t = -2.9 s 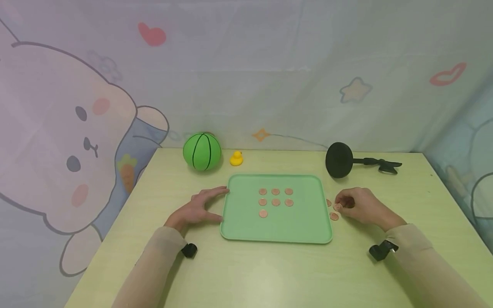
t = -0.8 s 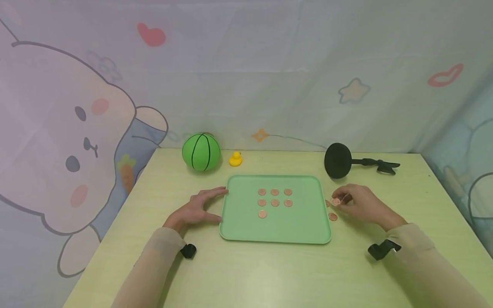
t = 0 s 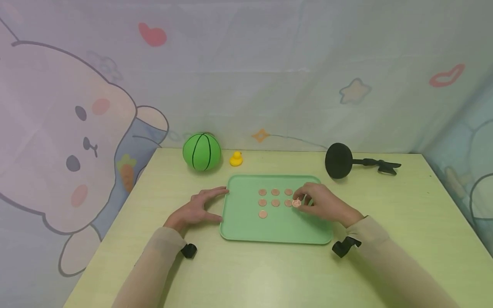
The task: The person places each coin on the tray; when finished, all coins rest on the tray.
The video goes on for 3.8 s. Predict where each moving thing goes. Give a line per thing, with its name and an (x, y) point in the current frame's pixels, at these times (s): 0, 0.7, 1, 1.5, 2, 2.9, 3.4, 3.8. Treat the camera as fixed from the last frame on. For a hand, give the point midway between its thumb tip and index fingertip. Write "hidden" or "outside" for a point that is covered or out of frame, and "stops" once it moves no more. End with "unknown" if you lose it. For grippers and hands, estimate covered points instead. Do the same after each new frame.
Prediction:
copper coin: (297, 204) (283, 211) (282, 212) (278, 214) stops
right hand: (291, 201) (278, 208) (277, 209) (274, 210) (273, 211) (283, 205) (305, 197) (324, 195)

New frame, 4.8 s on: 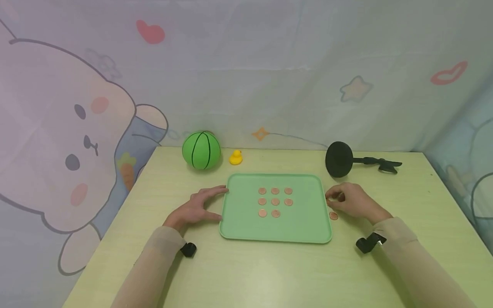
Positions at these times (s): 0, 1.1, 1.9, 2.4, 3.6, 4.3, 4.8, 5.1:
copper coin: (329, 202) (329, 201) (329, 201) (330, 200) (334, 202) (320, 200) (302, 207) (295, 211)
right hand: (320, 198) (322, 198) (323, 198) (322, 198) (325, 199) (311, 198) (296, 205) (288, 209)

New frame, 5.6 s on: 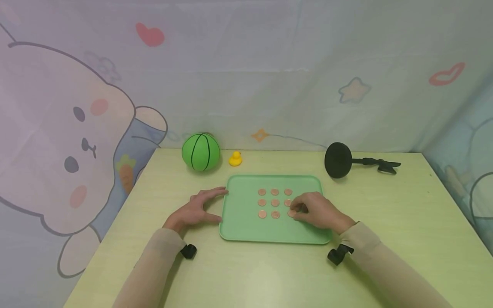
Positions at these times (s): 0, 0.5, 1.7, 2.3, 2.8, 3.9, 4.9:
right hand: (287, 210) (285, 211) (313, 200) (323, 208) (323, 211) stops

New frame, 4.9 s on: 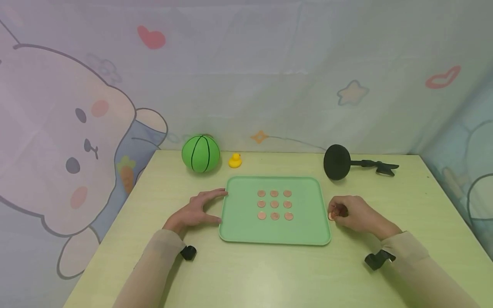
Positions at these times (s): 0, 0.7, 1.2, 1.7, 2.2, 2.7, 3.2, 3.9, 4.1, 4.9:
copper coin: (332, 216) (331, 214) (333, 214) (333, 214) (328, 205) (301, 206) (277, 217) (266, 225) (265, 226) (262, 227)
right hand: (325, 212) (324, 210) (323, 211) (323, 211) (321, 204) (295, 205) (273, 214) (264, 223) stops

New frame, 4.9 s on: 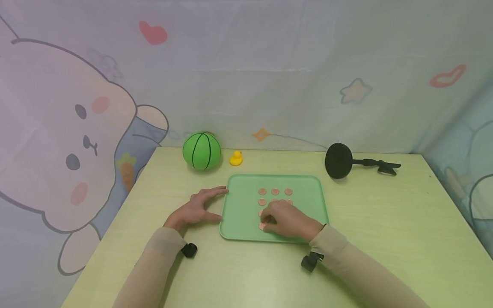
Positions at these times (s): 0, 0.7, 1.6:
right hand: (261, 223) (273, 214) (307, 205)

